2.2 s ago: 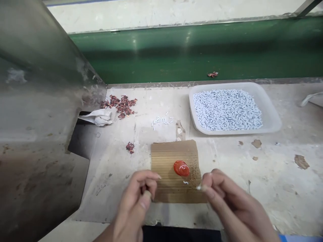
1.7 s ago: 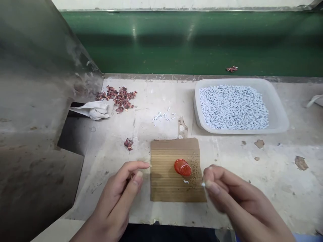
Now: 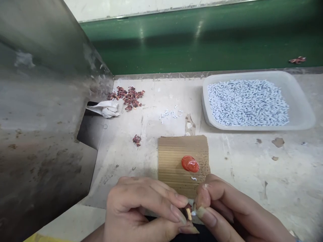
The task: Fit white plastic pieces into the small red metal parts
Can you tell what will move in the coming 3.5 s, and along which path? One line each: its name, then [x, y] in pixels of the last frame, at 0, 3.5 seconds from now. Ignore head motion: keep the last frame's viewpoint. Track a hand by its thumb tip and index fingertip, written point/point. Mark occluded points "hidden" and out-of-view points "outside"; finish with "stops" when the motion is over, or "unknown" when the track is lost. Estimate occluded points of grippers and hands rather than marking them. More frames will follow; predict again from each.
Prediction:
small red metal part: [188, 212] [229, 50]
small bunch of red metal parts: [137, 140] [157, 195]
left hand: [192, 222]/[192, 227] [174, 199]/[179, 187]

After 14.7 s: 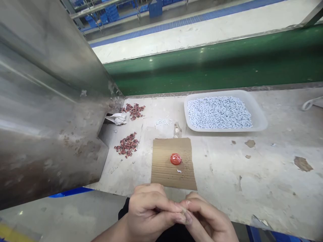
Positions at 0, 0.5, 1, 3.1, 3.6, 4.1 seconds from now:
small red metal part: hidden hidden [142, 172] [154, 183] [156, 185] [166, 163]
small white plastic piece: hidden hidden [192, 167] hidden [163, 185] [172, 162]
left hand: [185, 221]/[180, 215] [168, 203]/[167, 202] [147, 172]/[152, 167] [161, 192]/[156, 186] [169, 197]/[159, 189] [176, 175]/[168, 163]

